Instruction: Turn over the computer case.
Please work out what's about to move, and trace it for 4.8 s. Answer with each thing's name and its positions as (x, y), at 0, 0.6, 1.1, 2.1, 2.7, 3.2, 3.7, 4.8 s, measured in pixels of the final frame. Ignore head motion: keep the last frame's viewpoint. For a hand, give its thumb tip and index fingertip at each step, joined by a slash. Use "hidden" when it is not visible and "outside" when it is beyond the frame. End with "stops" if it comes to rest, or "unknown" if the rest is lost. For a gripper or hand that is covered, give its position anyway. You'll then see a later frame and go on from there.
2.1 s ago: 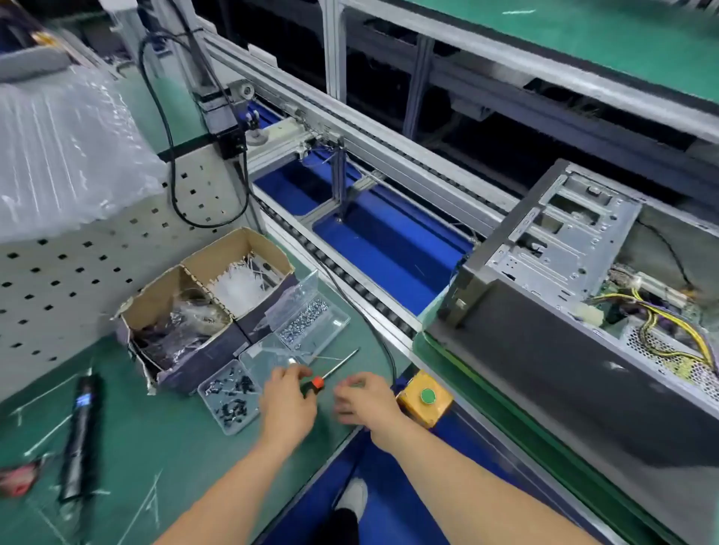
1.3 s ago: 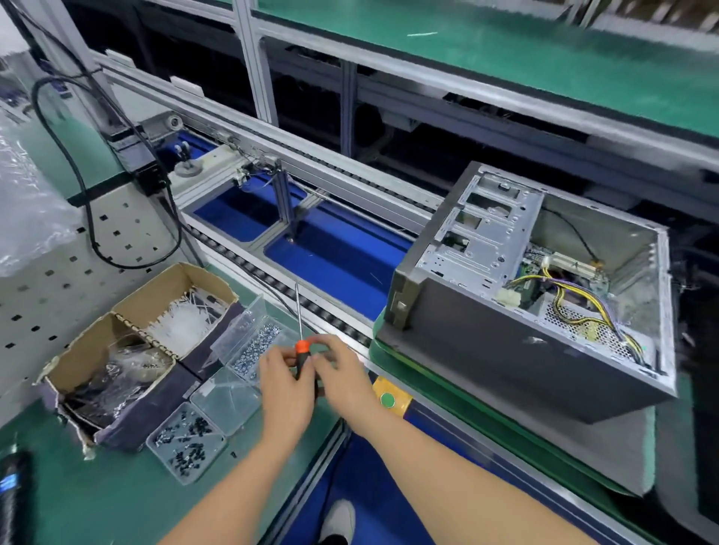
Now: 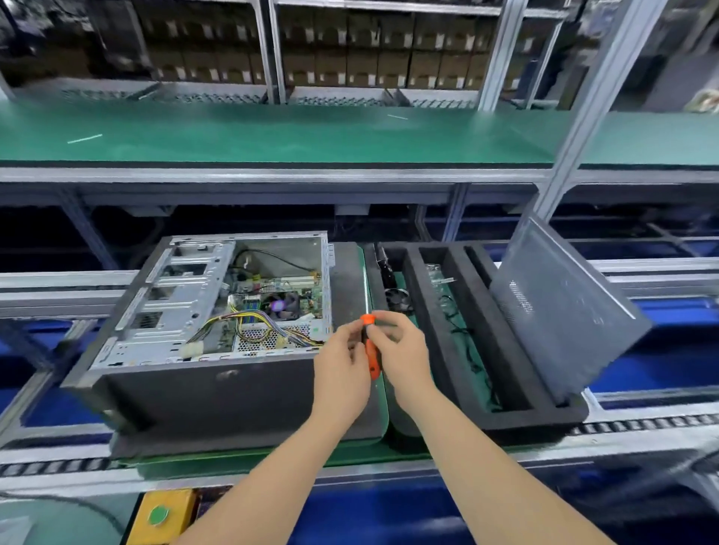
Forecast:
orange-handled screwdriver: (368, 323) (369, 366) (362, 368) (363, 381) stops
open computer case: (219, 326) (219, 326) (219, 326) (219, 326) (230, 325) (226, 322) (217, 309) (228, 296)
left hand: (358, 344)/(367, 320) (360, 397)/(368, 364) (355, 398)/(362, 362) (271, 335)/(238, 312) (256, 338)/(185, 353) (247, 340)/(175, 335) (210, 335)/(140, 307) (156, 303)/(129, 283)
right hand: (373, 326)/(372, 314) (372, 375)/(372, 355) (365, 389)/(363, 369) (332, 318)/(328, 300) (317, 322)/(306, 313) (303, 325)/(293, 321) (253, 330)/(264, 326) (219, 309)/(236, 328)

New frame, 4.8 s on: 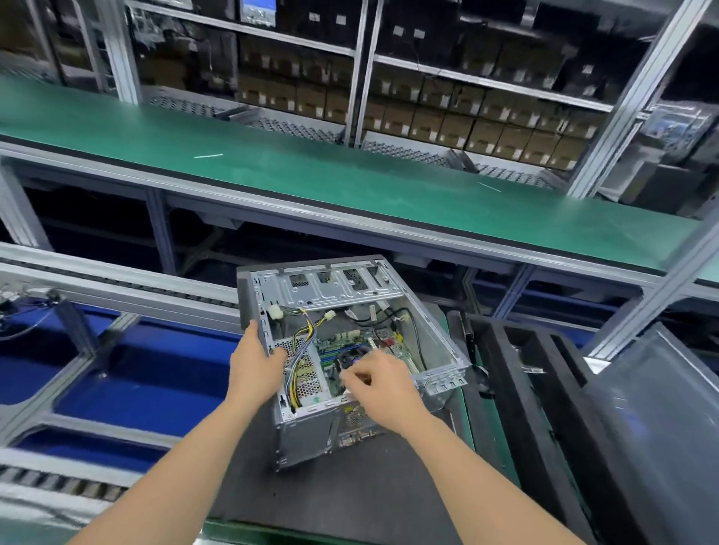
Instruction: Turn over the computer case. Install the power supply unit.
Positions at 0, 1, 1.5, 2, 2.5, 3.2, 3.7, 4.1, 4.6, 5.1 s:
open computer case: (343, 354) (360, 355) (361, 363) (358, 366) (361, 371) (375, 371) (369, 369) stops
left hand: (276, 348)/(251, 320) (301, 338)/(297, 324) (303, 337)/(301, 321) (284, 350)/(286, 319) (288, 328)/(291, 330) (271, 364)/(306, 339) (280, 360)/(297, 354) (293, 358)/(325, 331) (307, 361)/(310, 347) (282, 376)/(294, 332)
right hand: (345, 373)/(356, 397) (443, 373)/(443, 339) (451, 398)/(455, 360) (456, 405)/(454, 360) (446, 404)/(455, 365) (427, 397)/(414, 400) (421, 397)/(408, 399) (427, 395)/(409, 394) (337, 374)/(334, 376) (298, 351)/(314, 339)

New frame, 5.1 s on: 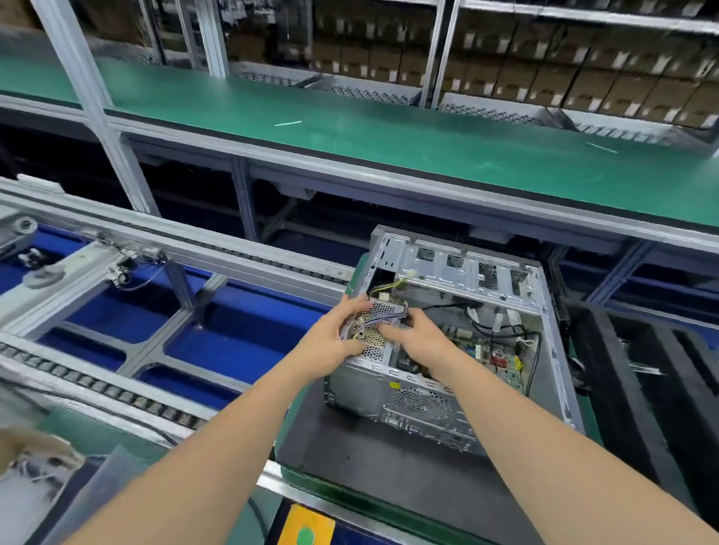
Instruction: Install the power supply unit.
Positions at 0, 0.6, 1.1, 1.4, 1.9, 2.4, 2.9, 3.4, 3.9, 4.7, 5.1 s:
gray power supply unit: (374, 333) (377, 333) (384, 330) (394, 332) (405, 337) (412, 325) (475, 303) (507, 278) (432, 274) (417, 308) (444, 302)
left hand: (361, 347)/(373, 303) (366, 329)/(382, 307) (381, 323)/(384, 329) (413, 303)/(423, 297) (389, 320)/(391, 285) (398, 314)/(390, 284) (467, 291)/(446, 272) (507, 306)/(472, 226) (449, 240)/(382, 243) (437, 274)/(371, 263) (488, 238)/(411, 237)
right hand: (376, 323)/(391, 312) (383, 325)/(389, 303) (380, 302)/(377, 294) (409, 280)/(391, 279) (411, 287)/(421, 303) (423, 326)/(449, 280) (518, 309)/(534, 262) (520, 316)/(511, 321) (499, 311)/(492, 326) (471, 315)/(470, 302) (439, 296)/(491, 242)

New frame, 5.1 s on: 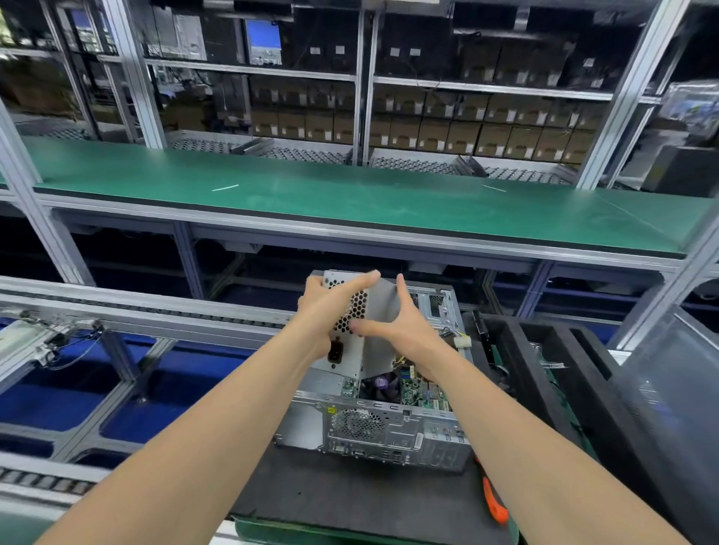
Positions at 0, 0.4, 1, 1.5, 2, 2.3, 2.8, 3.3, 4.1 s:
gray power supply unit: (359, 326) (360, 317) (334, 314) (341, 320) (343, 351) (336, 360) (331, 355) (328, 359) (317, 365)
left hand: (379, 271)/(330, 277) (346, 269)/(347, 298) (316, 291)/(327, 302) (337, 303)/(345, 296) (351, 326)/(344, 315) (328, 340)/(333, 345) (318, 335)/(318, 339) (315, 346)/(308, 336) (308, 347)/(300, 343)
right hand: (350, 321)/(396, 273) (358, 330)/(398, 260) (387, 331)/(391, 350) (371, 301)/(354, 330) (362, 314)/(343, 332) (346, 328)/(336, 340) (336, 330)/(347, 336) (332, 340)/(342, 343) (321, 340)/(337, 341)

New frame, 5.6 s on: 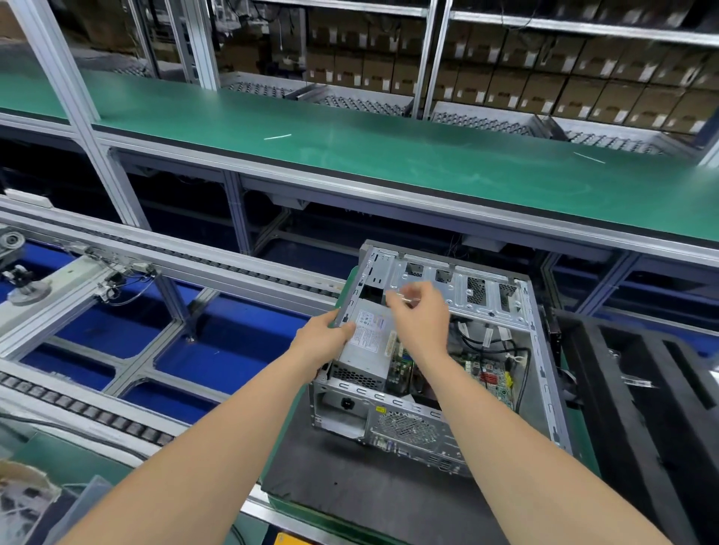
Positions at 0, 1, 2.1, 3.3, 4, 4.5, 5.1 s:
gray power supply unit: (366, 346) (355, 355) (357, 358) (356, 360) (356, 361) (358, 358) (356, 363)
left hand: (355, 320)/(347, 310) (346, 330)/(351, 316) (366, 340)/(347, 330) (361, 340)/(340, 329) (360, 343)/(342, 331) (362, 347)/(344, 332) (366, 336)/(350, 340)
right hand: (392, 290)/(395, 293) (367, 313)/(366, 326) (364, 310)/(352, 326) (354, 325)/(389, 321) (348, 324)/(341, 335) (359, 308)/(354, 327) (351, 320)/(349, 336)

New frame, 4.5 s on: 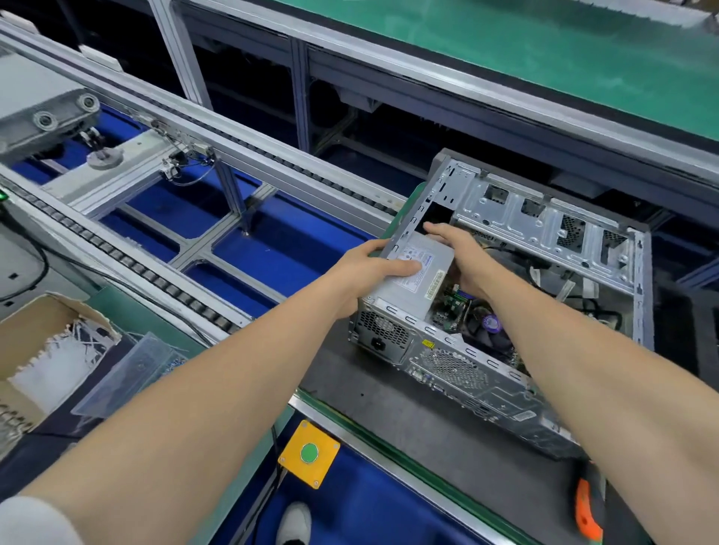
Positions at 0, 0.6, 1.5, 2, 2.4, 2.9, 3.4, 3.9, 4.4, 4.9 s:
left hand: (419, 270)/(400, 250) (428, 258)/(405, 260) (435, 255)/(392, 251) (421, 252)/(401, 256) (423, 247)/(395, 254) (421, 243)/(395, 255) (420, 237)/(396, 255) (417, 246)/(395, 258) (414, 260)/(395, 260) (422, 252)/(405, 265)
right hand: (423, 227)/(412, 247) (413, 236)/(406, 255) (418, 242)/(405, 247) (424, 241)/(420, 256) (433, 242)/(423, 256) (408, 259)/(407, 268) (406, 260)/(407, 273) (416, 247)/(413, 257) (430, 247)/(459, 251) (431, 239)/(454, 245)

